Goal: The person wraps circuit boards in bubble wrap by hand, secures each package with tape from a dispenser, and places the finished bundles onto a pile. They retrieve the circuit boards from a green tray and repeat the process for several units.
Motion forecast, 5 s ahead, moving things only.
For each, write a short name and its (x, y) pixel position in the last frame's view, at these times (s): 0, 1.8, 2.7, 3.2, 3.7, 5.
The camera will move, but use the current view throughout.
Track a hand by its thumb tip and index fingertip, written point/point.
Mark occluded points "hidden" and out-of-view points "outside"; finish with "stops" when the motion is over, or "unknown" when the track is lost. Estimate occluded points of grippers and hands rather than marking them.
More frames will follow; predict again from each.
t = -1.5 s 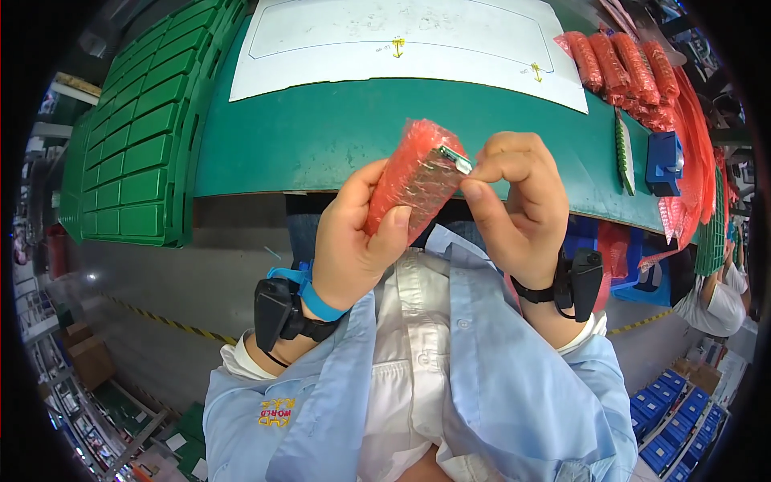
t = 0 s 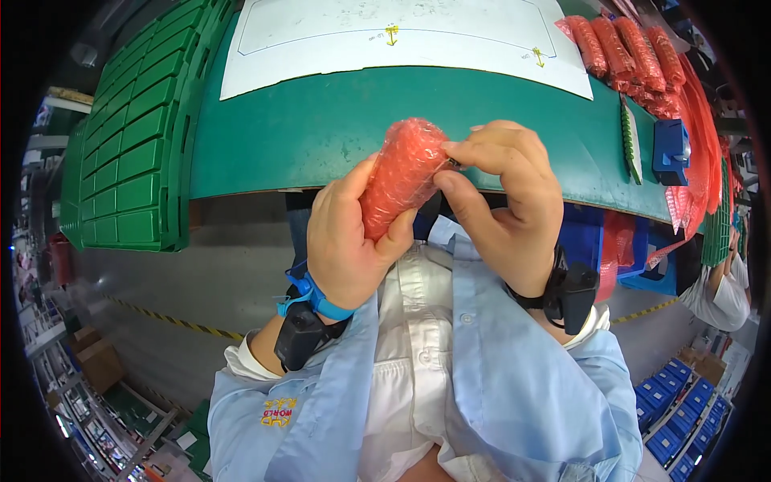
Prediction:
red bubble-wrapped circuit board bundle: (401, 181) (405, 200) (401, 249) (401, 259) (406, 264) (438, 238)
left hand: (409, 211)/(373, 153) (399, 199)/(393, 159) (418, 240)/(411, 195) (418, 253)/(415, 220) (438, 280)/(403, 186) (429, 281)/(429, 215)
right hand: (445, 174)/(451, 149) (432, 178)/(436, 147) (427, 214)/(434, 207) (427, 228)/(433, 224) (435, 256)/(438, 250) (471, 261)/(473, 199)

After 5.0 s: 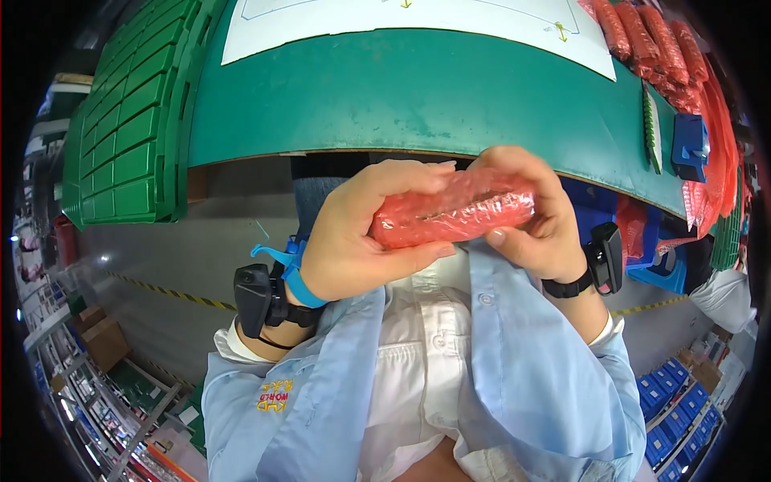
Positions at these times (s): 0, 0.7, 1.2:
red bubble-wrapped circuit board bundle: (454, 208) (462, 85) (468, 86)
left hand: (442, 255)/(446, 182) (449, 113)/(448, 98) (450, 111)/(452, 95)
right hand: (488, 236)/(494, 169) (719, 184)/(720, 183) (701, 151)/(691, 153)

